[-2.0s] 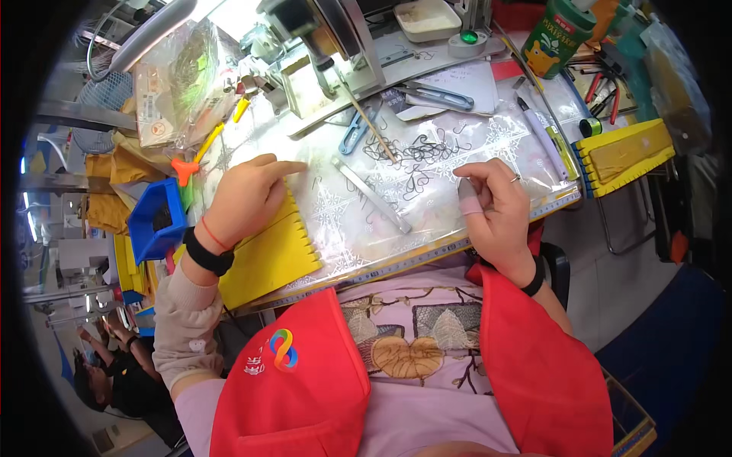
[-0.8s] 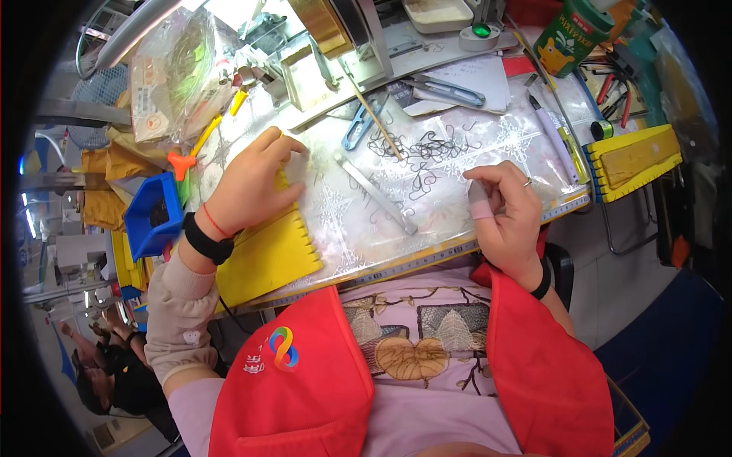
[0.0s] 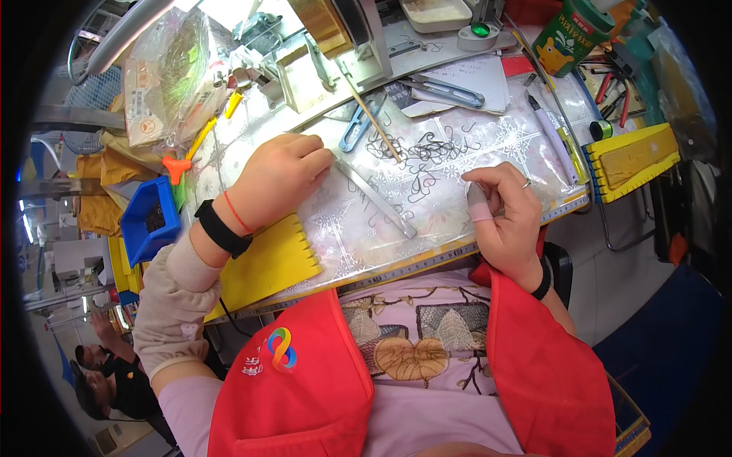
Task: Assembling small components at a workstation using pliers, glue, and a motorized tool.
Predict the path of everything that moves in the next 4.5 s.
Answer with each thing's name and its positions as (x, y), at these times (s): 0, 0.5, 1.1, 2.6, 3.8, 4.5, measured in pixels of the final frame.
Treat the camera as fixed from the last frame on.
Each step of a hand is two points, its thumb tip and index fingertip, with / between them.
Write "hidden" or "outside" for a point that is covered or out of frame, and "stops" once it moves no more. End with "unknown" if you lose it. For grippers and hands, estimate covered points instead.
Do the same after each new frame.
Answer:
blue-handled thread snips: (446, 90) (446, 90) (446, 90) (439, 80) (270, 78) (270, 74)
left hand: (321, 175)/(321, 168) (249, 161)/(247, 160) (127, 62)/(126, 56) (173, 64)/(179, 54) (204, 56)/(220, 37) (234, 64)/(233, 53)
right hand: (474, 193)/(473, 180) (478, 190)/(474, 178) (482, 193)/(476, 181) (465, 104)/(452, 77) (276, 69)/(251, 98) (270, 58)/(257, 90)

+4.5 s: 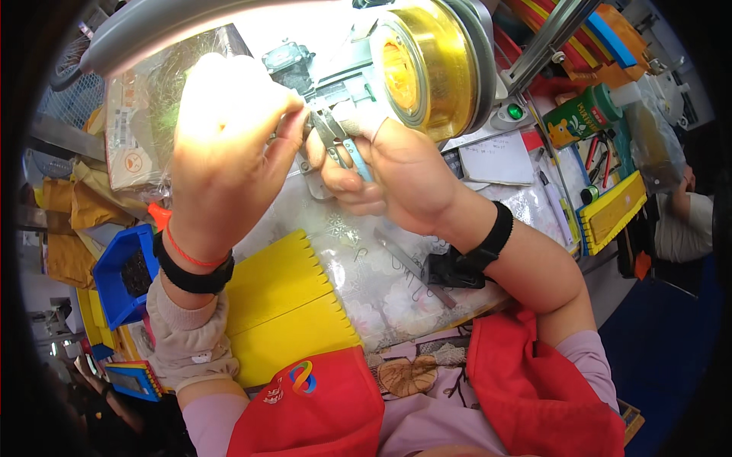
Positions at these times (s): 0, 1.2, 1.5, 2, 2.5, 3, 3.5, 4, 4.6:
blue-handled thread snips: (341, 143) (353, 183) (350, 186) (330, 181) (346, 184) (363, 103) (379, 88) (394, 109) (368, 112)
left hand: (286, 114)/(294, 100) (138, 87)/(142, 80) (144, 86)/(147, 83) (160, 95)/(145, 64) (147, 96)/(153, 91) (257, 128)/(264, 93) (293, 113)/(289, 88) (328, 137)/(319, 134) (328, 133)/(325, 126)
right hand: (337, 119)/(319, 158) (348, 144)/(323, 195) (349, 152)/(322, 199) (336, 178)/(319, 212) (327, 205)/(315, 216) (332, 118)/(328, 106) (337, 85)/(337, 93) (355, 116)/(349, 120) (350, 138)/(338, 142)

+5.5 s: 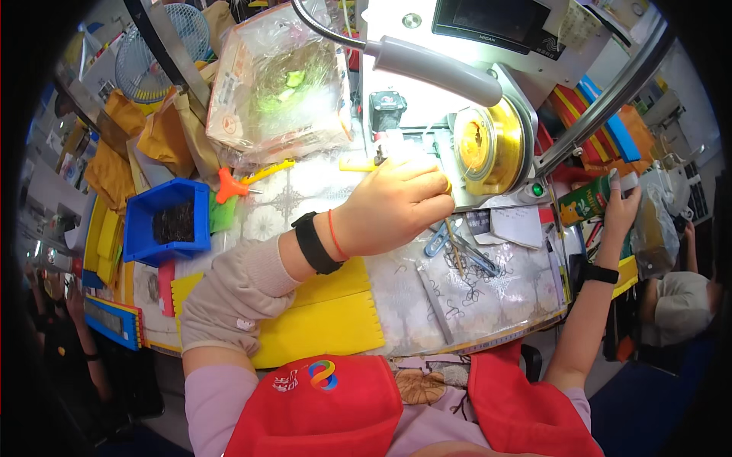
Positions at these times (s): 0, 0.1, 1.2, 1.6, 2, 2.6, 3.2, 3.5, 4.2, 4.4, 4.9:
metal tweezers: (435, 305) (435, 305) (435, 305) (435, 305) (435, 305) (435, 305) (453, 287) (493, 290) (500, 255) (491, 251) (486, 304)
small white glue bottle: (627, 182) (624, 176) (536, 211) (534, 214) (633, 218) (625, 183) stops
left hand: (432, 212)/(430, 211) (430, 212)/(429, 211) (412, 195)/(433, 193) (412, 196)/(434, 194) (419, 201)/(428, 196) (432, 217)/(437, 218) (430, 212)/(432, 216) (425, 203)/(435, 203) (428, 202)/(434, 201) (431, 204)/(433, 200) (428, 195)/(433, 194)
right hand: (619, 175)/(633, 173) (610, 173)/(614, 171) (506, 205)/(503, 186) (505, 207)/(500, 189) (656, 211)/(637, 192) (628, 190)/(649, 187) (460, 317)/(469, 303) (477, 293)/(488, 280) (472, 238)/(483, 216) (460, 238)/(471, 214) (460, 276)/(451, 262)

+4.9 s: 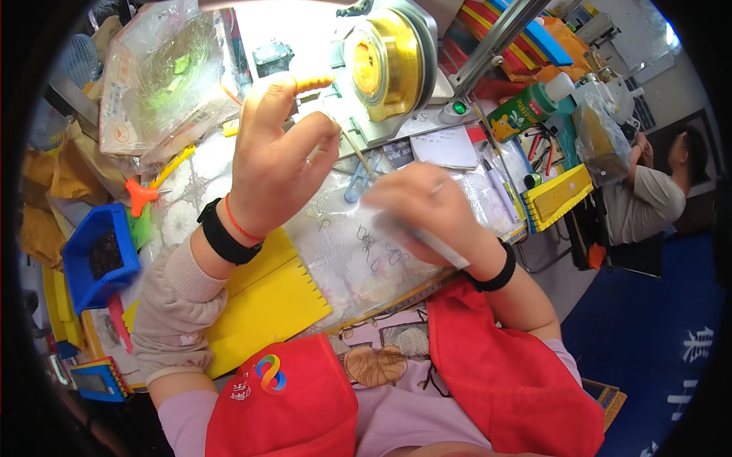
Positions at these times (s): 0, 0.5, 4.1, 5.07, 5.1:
metal tweezers: (426, 238) (360, 257) stops
left hand: (326, 135)/(329, 130) (360, 75)/(351, 70) (422, 220)/(441, 208) (506, 331)/(495, 317) (504, 332)/(493, 317)
right hand: (387, 214)/(370, 201) (420, 70)/(409, 55) unknown

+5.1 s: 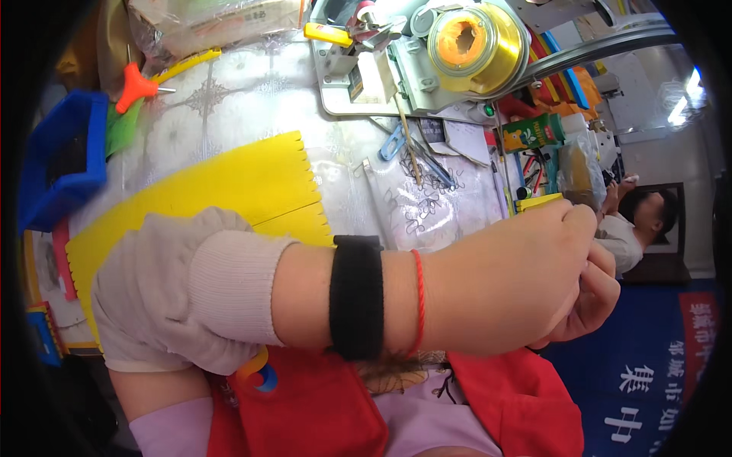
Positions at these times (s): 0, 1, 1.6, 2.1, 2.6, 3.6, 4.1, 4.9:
left hand: (575, 288)/(561, 278) (526, 279)/(563, 258) (454, 227)/(492, 203) unknown
right hand: (567, 289)/(584, 260) (531, 276)/(541, 261) (546, 230)/(545, 227) (542, 213)/(540, 212) (541, 221)/(543, 222) unknown

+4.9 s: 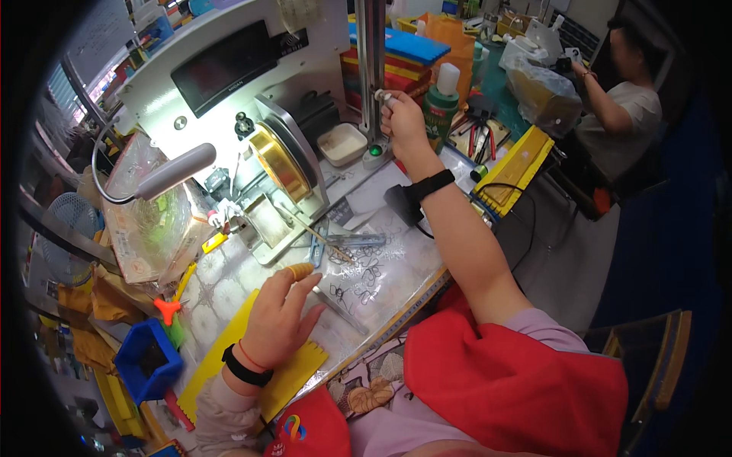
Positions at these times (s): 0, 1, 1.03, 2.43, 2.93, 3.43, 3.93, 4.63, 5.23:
left hand: (317, 307)/(319, 276) (266, 161)/(264, 136) (267, 167)/(260, 141) (344, 295)/(341, 295) (241, 265)/(236, 270) (224, 246)/(194, 219) (233, 257)/(205, 245) (277, 224)/(264, 188) (205, 229)/(202, 227)
right hand: (387, 98)/(381, 94) (298, 137)/(285, 131) (300, 139)/(287, 131) (367, 286)/(356, 278) (252, 255)/(254, 244) (247, 213)/(246, 202) (252, 212)/(244, 203) (297, 294)/(292, 295) (313, 308)/(311, 305)

